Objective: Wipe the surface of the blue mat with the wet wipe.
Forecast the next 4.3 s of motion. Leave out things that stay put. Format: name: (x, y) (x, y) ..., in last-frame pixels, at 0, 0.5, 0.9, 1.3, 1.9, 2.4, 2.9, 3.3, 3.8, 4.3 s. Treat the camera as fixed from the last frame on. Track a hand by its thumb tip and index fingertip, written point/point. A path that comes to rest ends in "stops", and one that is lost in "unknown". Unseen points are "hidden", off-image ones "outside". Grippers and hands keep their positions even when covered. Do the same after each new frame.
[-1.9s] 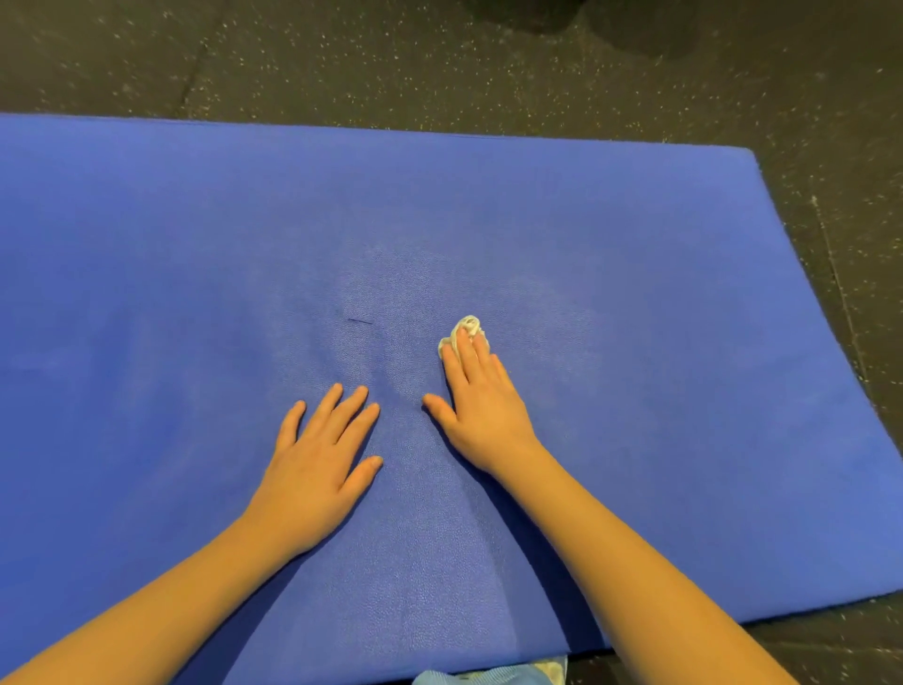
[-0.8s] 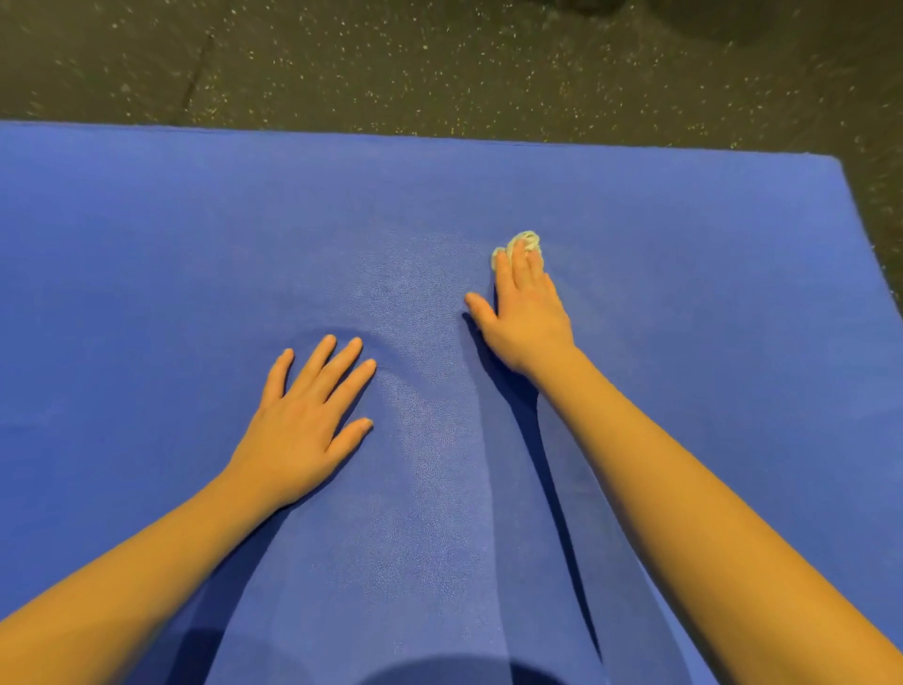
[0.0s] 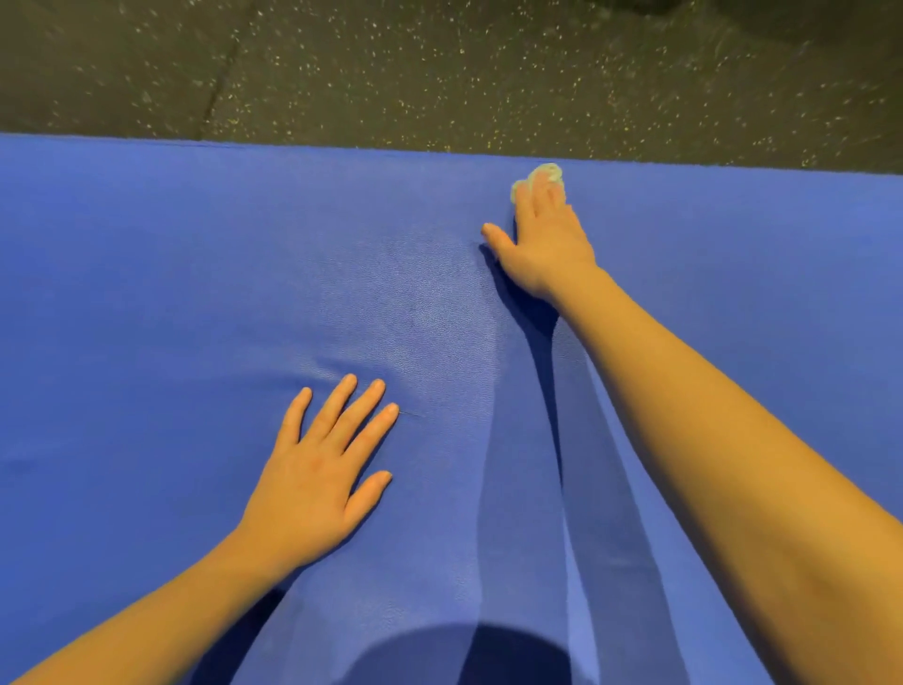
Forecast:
crumpled white wet wipe: (540, 184) (480, 176) (488, 206) (504, 257) (435, 367) (447, 411) (457, 464) (453, 539) outside outside
left hand: (389, 464)/(387, 411) (387, 463)/(387, 409) (387, 466)/(385, 410) (361, 487)/(357, 432) (347, 499)/(342, 449) (341, 554)/(331, 480) (317, 626)/(312, 521) outside/(300, 561) outside/(295, 604) outside/(262, 667)
right hand: (487, 227)/(522, 185) (446, 230)/(467, 181) (452, 257)/(476, 204) (467, 311)/(489, 256) (425, 443)/(422, 373) (437, 485)/(432, 415) (420, 535)/(438, 456) (413, 626)/(431, 528) outside outside

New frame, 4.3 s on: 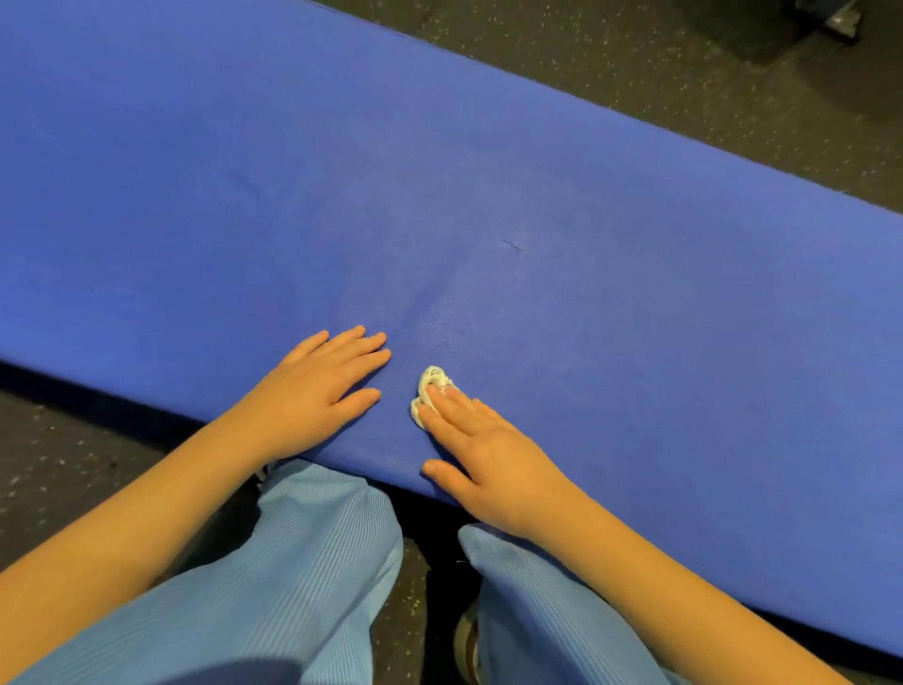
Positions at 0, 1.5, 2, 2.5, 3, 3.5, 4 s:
crumpled white wet wipe: (430, 391) (626, 458) (596, 426) (528, 397) (523, 345) (558, 295) (554, 262)
blue padded gym mat: (409, 254) (479, 272) stops
left hand: (377, 391)/(393, 343) (469, 493)/(469, 414) (436, 416)/(439, 356) (433, 411)/(435, 360) (433, 409)/(430, 371) (443, 359)/(439, 319) (454, 323)/(448, 292)
right hand: (425, 462)/(414, 396) (644, 522)/(613, 466) (569, 488)/(568, 417) (492, 464)/(503, 395) (496, 394)/(511, 339) (522, 330)/(544, 288) (510, 298)/(541, 260)

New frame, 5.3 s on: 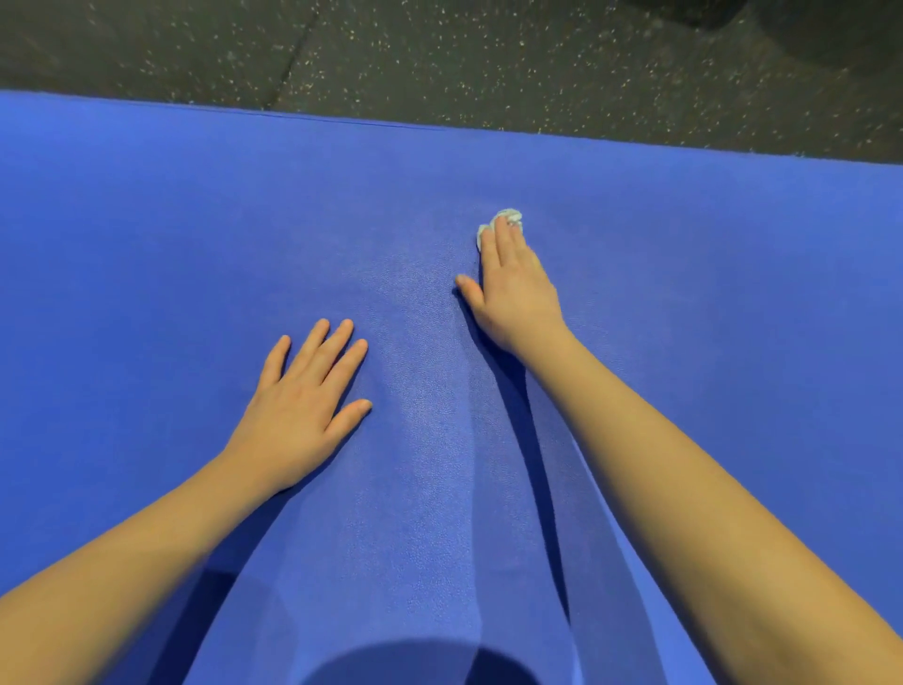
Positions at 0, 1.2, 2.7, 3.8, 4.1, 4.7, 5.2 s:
crumpled white wet wipe: (502, 227) (493, 134) (446, 318) (445, 504) (418, 557) outside (322, 650)
blue padded gym mat: (430, 388) (430, 388) (430, 388) (430, 388) (430, 388) (430, 388) (321, 379)
left hand: (362, 398)/(353, 346) (360, 381)/(349, 339) (327, 472)/(317, 425) (296, 564)/(298, 480) (288, 575)/(288, 503) outside/(220, 624) outside/(118, 642)
right hand: (459, 276)/(490, 225) (439, 161)/(482, 133) (405, 377)/(430, 316) (415, 577)/(422, 492) (408, 630)/(395, 549) outside outside/(301, 658)

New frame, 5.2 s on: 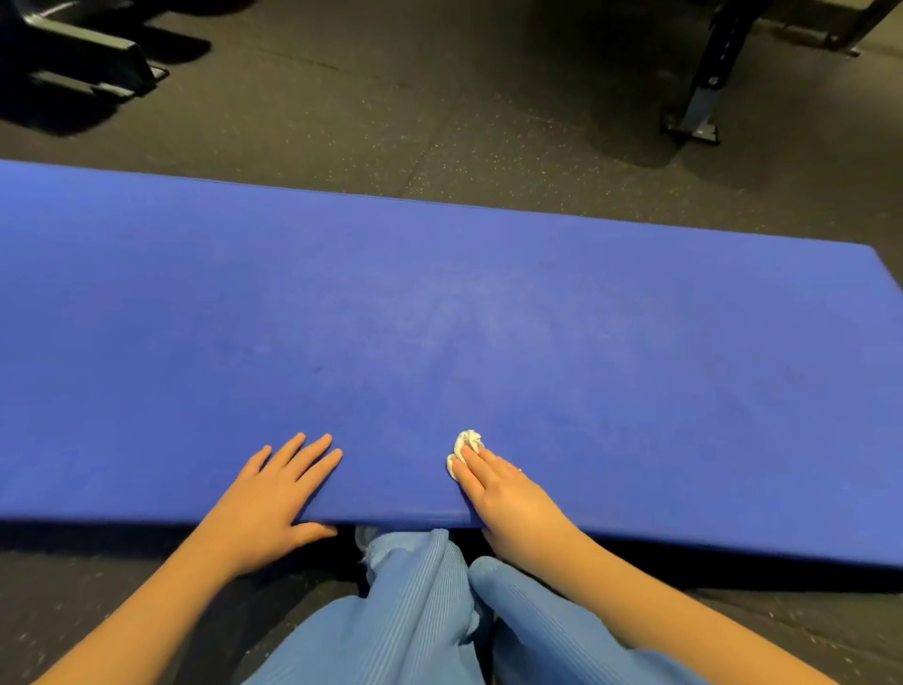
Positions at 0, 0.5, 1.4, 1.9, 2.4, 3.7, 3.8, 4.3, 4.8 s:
crumpled white wet wipe: (466, 451) (548, 445) (591, 483) (551, 424) (540, 411) (528, 342) (523, 340) (523, 333) (535, 313)
blue padded gym mat: (430, 346) (450, 344) (491, 383) stops
left hand: (342, 518)/(328, 464) (392, 482)/(398, 440) (444, 477)/(445, 430) (439, 467)/(439, 427) (461, 433)/(459, 392) (454, 383)/(449, 373) (452, 383)/(449, 373) (451, 363)/(448, 356) (441, 344)/(437, 332)
right hand: (483, 508)/(454, 455) (582, 524)/(533, 468) (574, 524)/(568, 478) (513, 464)/(533, 425) (506, 458)/(524, 409) (520, 352)/(527, 363) (520, 346)/(529, 351) (523, 336)/(529, 334) (534, 308)/(547, 325)

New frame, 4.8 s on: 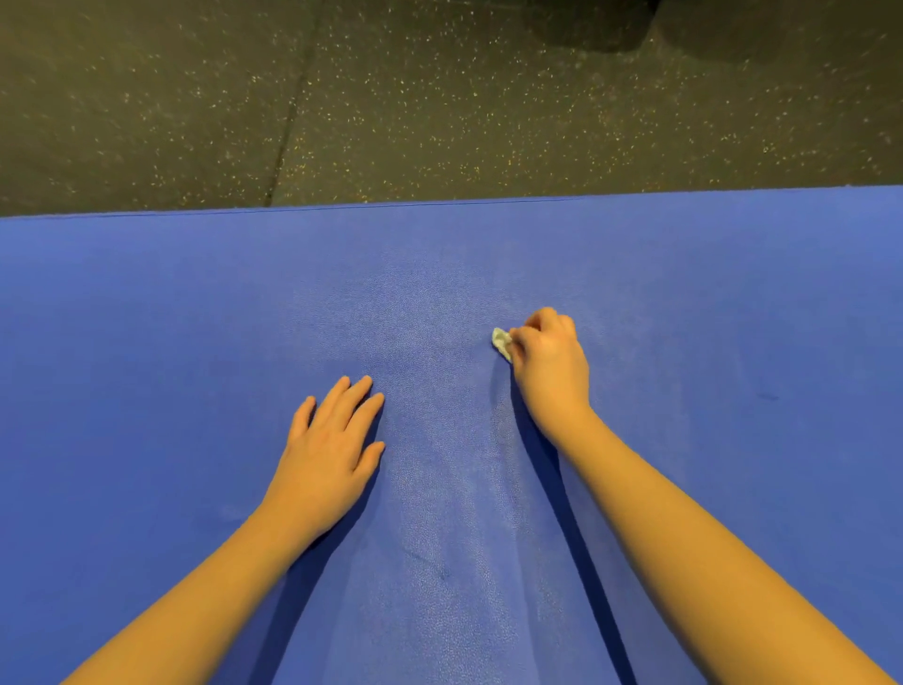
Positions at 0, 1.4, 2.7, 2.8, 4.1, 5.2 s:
crumpled white wet wipe: (505, 343) (464, 239) (429, 295) (433, 307) (510, 395) (465, 554)
left hand: (379, 441)/(372, 406) (392, 387)/(383, 360) (385, 417)/(373, 388) (385, 417)/(373, 385) (373, 486)/(359, 447) (353, 637)/(345, 544)
right hand: (503, 336)/(526, 359) (475, 244)/(492, 256) (450, 315)/(453, 314) (459, 320)/(463, 320) (520, 403)/(526, 418) (484, 554)/(497, 572)

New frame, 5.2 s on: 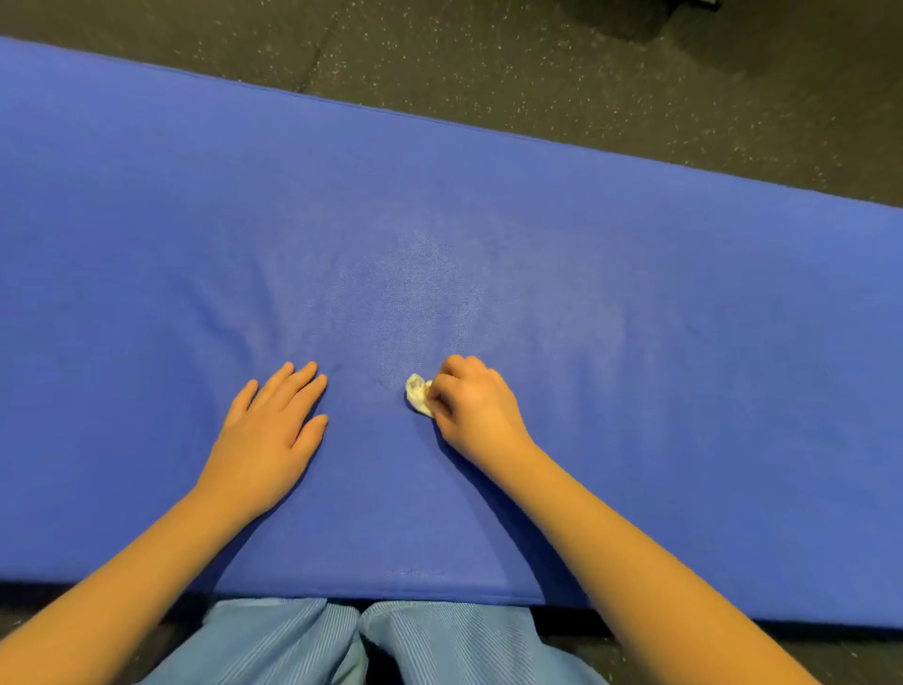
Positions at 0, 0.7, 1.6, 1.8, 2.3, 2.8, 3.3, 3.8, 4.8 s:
crumpled white wet wipe: (420, 394) (357, 509) (348, 444) (305, 500) (347, 406) (378, 331) (376, 258) (366, 227) (396, 114)
left hand: (321, 416)/(321, 370) (312, 428)/(312, 387) (292, 460)/(297, 407) (275, 460)/(278, 404) (289, 413)/(284, 368) (301, 383)/(291, 358) (302, 364)/(294, 333) (299, 325)/(298, 296) (302, 307)/(299, 269)
right hand: (436, 398)/(445, 412) (370, 511)/(373, 512) (360, 446)/(372, 457) (311, 500)/(331, 505) (362, 419)/(379, 426) (389, 329)/(400, 351) (394, 271)/(385, 275) (396, 246)/(381, 240) (417, 116)/(415, 106)

